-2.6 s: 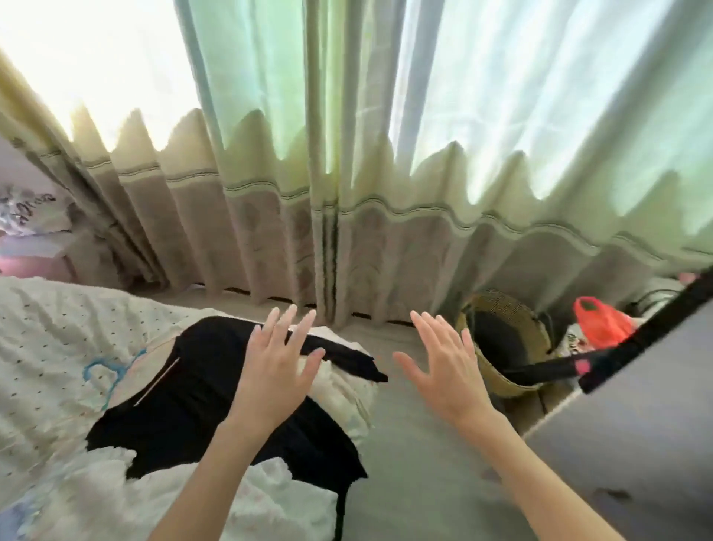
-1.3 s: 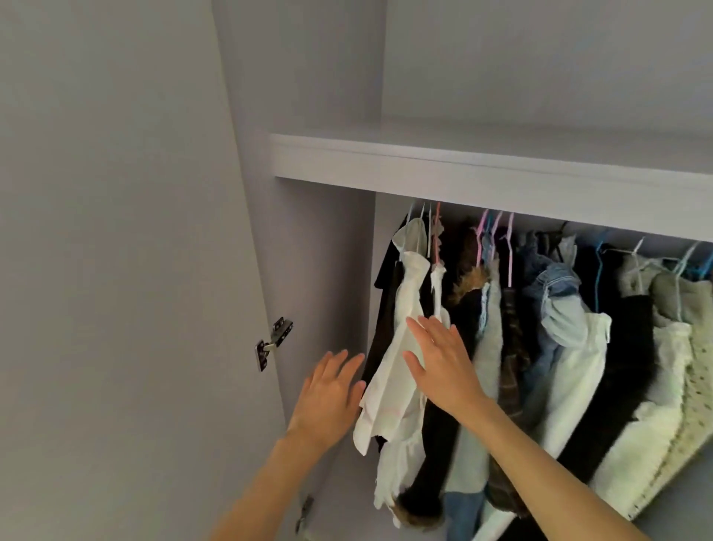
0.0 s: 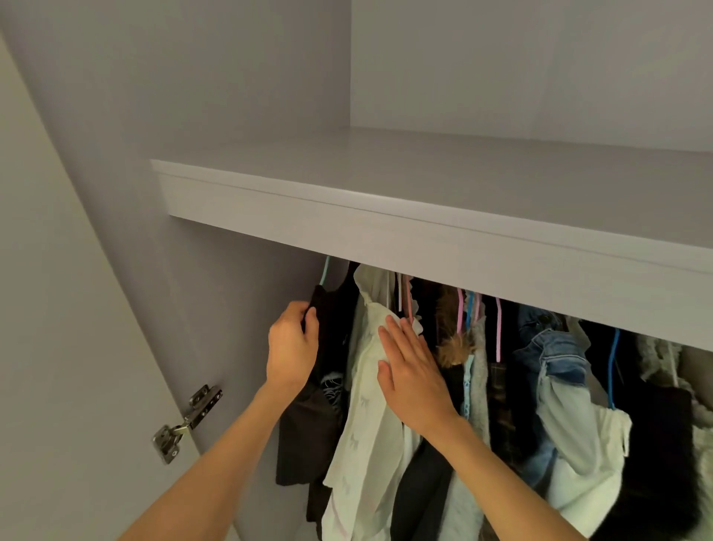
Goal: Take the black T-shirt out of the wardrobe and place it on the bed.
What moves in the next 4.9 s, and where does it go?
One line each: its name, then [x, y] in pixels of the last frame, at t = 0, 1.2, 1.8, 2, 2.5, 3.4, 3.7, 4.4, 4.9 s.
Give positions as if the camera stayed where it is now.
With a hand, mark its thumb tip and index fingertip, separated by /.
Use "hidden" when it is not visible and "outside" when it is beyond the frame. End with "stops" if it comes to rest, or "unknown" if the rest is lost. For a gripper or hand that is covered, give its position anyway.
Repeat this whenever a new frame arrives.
black T-shirt with butterfly print: [315, 396] outside outside outside hidden hidden hidden hidden hidden
left hand: [309, 309]/[310, 308] outside outside outside unknown
right hand: [381, 359]/[381, 324] [255, 482]/[246, 489] outside outside unknown

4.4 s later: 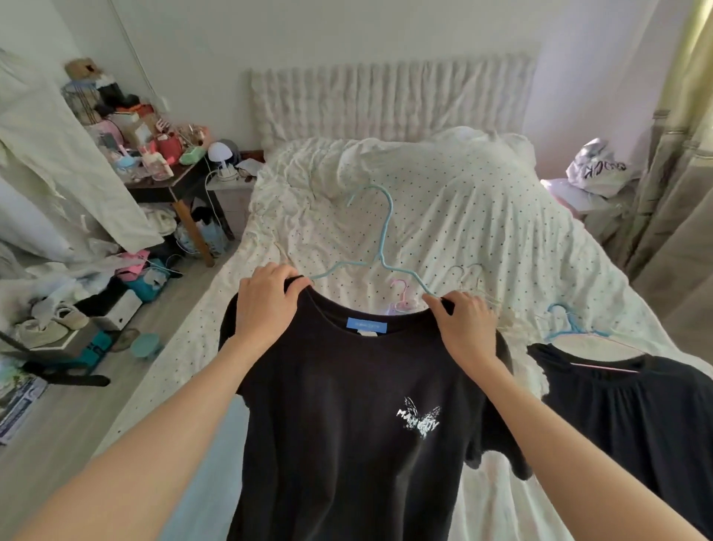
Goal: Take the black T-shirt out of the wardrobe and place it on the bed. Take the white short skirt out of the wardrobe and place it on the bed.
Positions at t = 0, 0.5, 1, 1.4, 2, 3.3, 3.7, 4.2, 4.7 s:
black T-shirt with butterfly print: [354, 435] [362, 404] [372, 438] [371, 424] [373, 439] stops
left hand: [303, 274]/[295, 276] [345, 269]/[338, 271] [353, 312]/[350, 313] [362, 311]/[361, 298] [399, 372]/[402, 346] unknown
right hand: [428, 291]/[440, 308] [413, 286]/[426, 301] [420, 325]/[422, 327] [419, 319]/[426, 308] [478, 400]/[502, 383] unknown

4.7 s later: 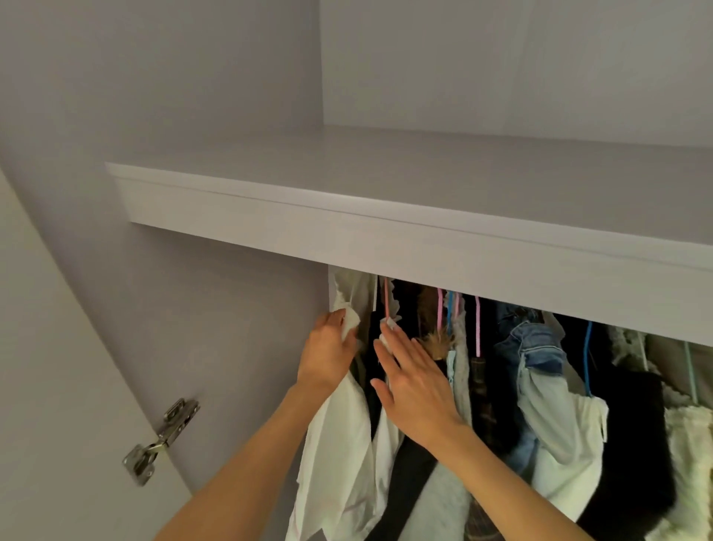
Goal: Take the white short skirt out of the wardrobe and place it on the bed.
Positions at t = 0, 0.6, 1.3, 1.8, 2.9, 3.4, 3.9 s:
white pleated short skirt: [336, 429] [304, 410] outside outside hidden hidden hidden
left hand: [350, 327]/[345, 310] [300, 301]/[294, 305] [204, 500]/[210, 508] outside unknown
right hand: [375, 388]/[380, 345] [371, 362]/[373, 337] [240, 410]/[225, 423] [279, 535]/outside unknown

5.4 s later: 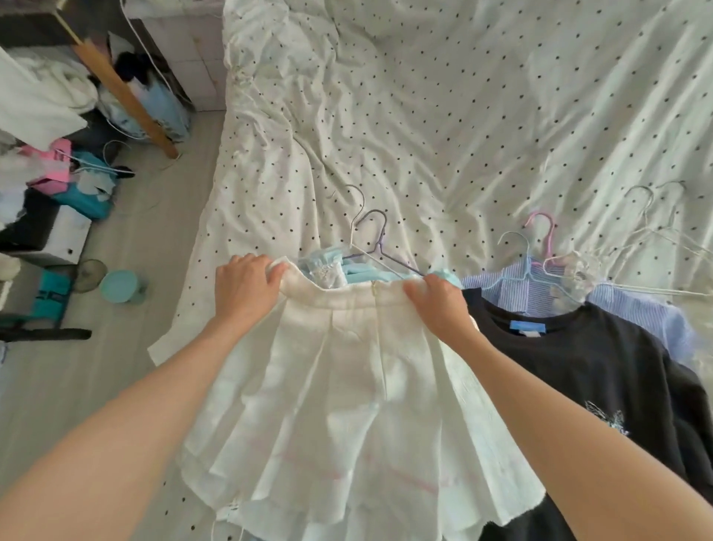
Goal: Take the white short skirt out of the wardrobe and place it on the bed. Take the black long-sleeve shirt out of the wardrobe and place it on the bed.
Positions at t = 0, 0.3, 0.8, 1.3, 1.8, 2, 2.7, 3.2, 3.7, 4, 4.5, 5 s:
white pleated short skirt: [356, 407] [352, 394] [324, 405] stops
left hand: [273, 259]/[262, 272] [295, 281]/[289, 264] [434, 417]/[420, 350] outside unknown
right hand: [411, 279]/[417, 296] [432, 291]/[438, 277] [567, 436]/[602, 378] unknown

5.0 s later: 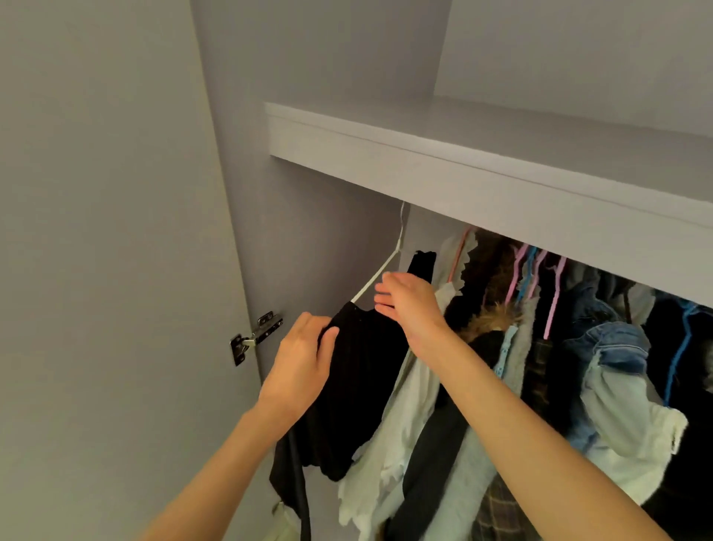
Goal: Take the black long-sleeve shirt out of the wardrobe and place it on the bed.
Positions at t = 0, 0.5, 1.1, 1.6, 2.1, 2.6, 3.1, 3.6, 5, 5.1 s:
black long-sleeve shirt: [351, 385] [336, 524] outside outside hidden hidden hidden hidden hidden hidden
left hand: [333, 324]/[335, 322] [243, 427]/[249, 417] outside unknown
right hand: [383, 273]/[379, 274] [322, 381]/[319, 394] outside unknown

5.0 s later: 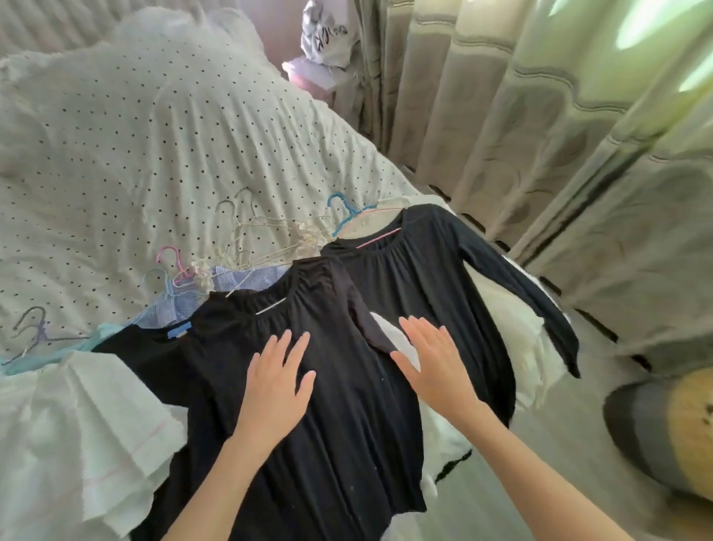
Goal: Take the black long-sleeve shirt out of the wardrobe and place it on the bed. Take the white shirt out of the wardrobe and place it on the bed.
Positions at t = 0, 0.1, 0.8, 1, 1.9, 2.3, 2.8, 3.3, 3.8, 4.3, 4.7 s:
left hand: [312, 366]/[303, 331] [347, 389]/[341, 340] outside outside unknown
right hand: [394, 351]/[402, 318] [421, 381]/[435, 345] outside outside unknown

